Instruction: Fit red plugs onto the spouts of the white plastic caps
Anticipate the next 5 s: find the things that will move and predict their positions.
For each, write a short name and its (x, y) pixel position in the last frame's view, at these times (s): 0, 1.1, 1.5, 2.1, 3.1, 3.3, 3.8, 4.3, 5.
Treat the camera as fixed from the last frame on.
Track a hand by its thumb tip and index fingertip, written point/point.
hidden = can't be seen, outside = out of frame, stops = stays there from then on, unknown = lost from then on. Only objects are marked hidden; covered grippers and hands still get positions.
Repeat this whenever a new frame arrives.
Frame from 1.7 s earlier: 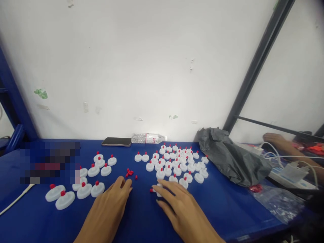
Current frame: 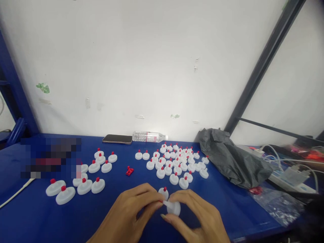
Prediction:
white plastic spout cap: (173, 208) (173, 215) (183, 194) stops
white plastic spout cap: (204, 173) (204, 173) (204, 173) (204, 173) (203, 179) (202, 179) (203, 180) (193, 187) (165, 210)
small red plug: (163, 201) (176, 198) (179, 197) (184, 191) stops
small red plug: hidden hidden hidden hidden hidden hidden hidden (145, 183) (158, 211)
right hand: (167, 216)/(170, 202) (168, 230)/(165, 211) (178, 197)/(177, 194) (208, 179)/(208, 169) (204, 183)/(204, 173) (204, 183)/(204, 175) (203, 183)/(203, 176) unknown

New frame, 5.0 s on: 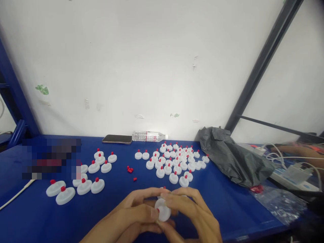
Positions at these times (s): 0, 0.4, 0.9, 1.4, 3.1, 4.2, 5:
white plastic spout cap: (163, 210) (159, 205) (144, 198) (143, 191) stops
white plastic spout cap: (202, 164) (202, 164) (203, 165) (203, 167) (158, 209) (164, 219) (127, 182)
small red plug: (157, 211) (160, 209) (150, 198) (141, 187) stops
small red plug: (135, 180) (135, 180) (134, 180) (134, 180) hidden (161, 217) hidden
left hand: (160, 212)/(169, 197) (167, 211)/(171, 200) (145, 192)/(148, 198) (127, 182)/(134, 177) (152, 192)/(153, 193) (162, 220)/(154, 219) (135, 183)/(137, 188)
right hand: (164, 221)/(165, 205) (162, 216)/(162, 197) (200, 171)/(195, 165) (207, 169)/(203, 161) (154, 223)/(158, 196) (156, 235)/(169, 225) (205, 165)/(202, 160)

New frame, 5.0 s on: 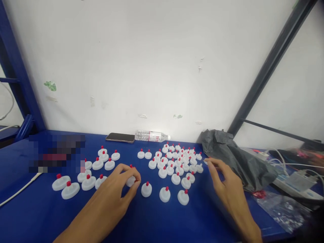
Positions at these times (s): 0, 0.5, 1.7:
white plastic spout cap: (199, 169) (205, 175) (208, 175)
left hand: (139, 181)/(141, 186) (130, 176)/(135, 168) (134, 177)/(140, 180)
right hand: (209, 168)/(205, 162) (203, 176)/(203, 171) (206, 177)/(209, 169)

